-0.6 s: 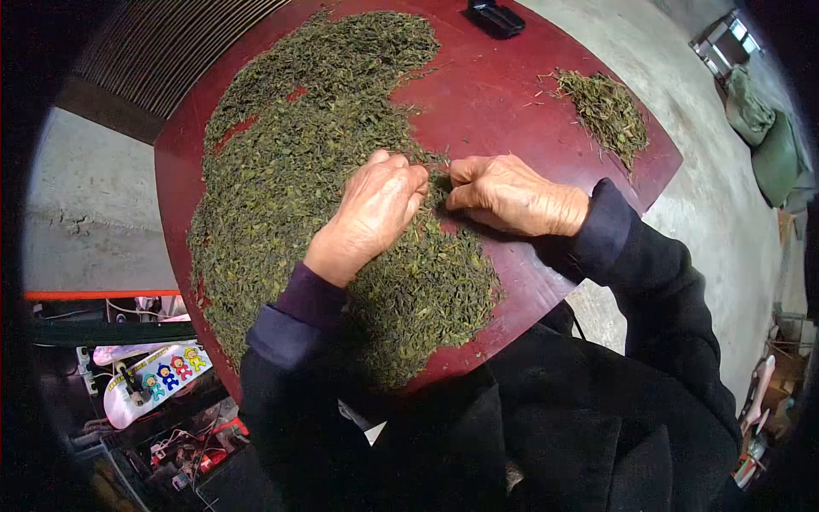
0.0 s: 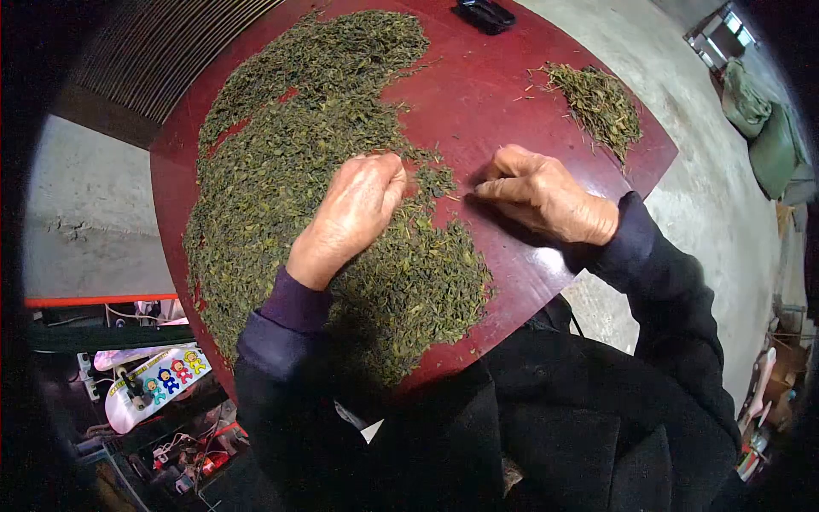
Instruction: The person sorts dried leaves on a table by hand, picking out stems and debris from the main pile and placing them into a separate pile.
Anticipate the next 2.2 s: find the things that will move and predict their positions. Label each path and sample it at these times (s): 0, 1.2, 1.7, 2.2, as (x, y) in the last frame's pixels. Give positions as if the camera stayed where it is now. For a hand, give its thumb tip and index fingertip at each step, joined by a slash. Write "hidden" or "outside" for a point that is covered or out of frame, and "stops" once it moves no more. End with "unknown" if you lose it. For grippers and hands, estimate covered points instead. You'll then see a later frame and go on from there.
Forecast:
small clump of dried green leaves: (430, 180) (430, 180) (445, 180) (417, 152)
left hand: (402, 183)/(392, 190) (435, 152)/(440, 127) (441, 183)/(446, 166) (493, 223)/(497, 178)
right hand: (495, 212)/(487, 206) (523, 239)/(511, 221) (554, 237)/(543, 218) (557, 197)/(554, 151)

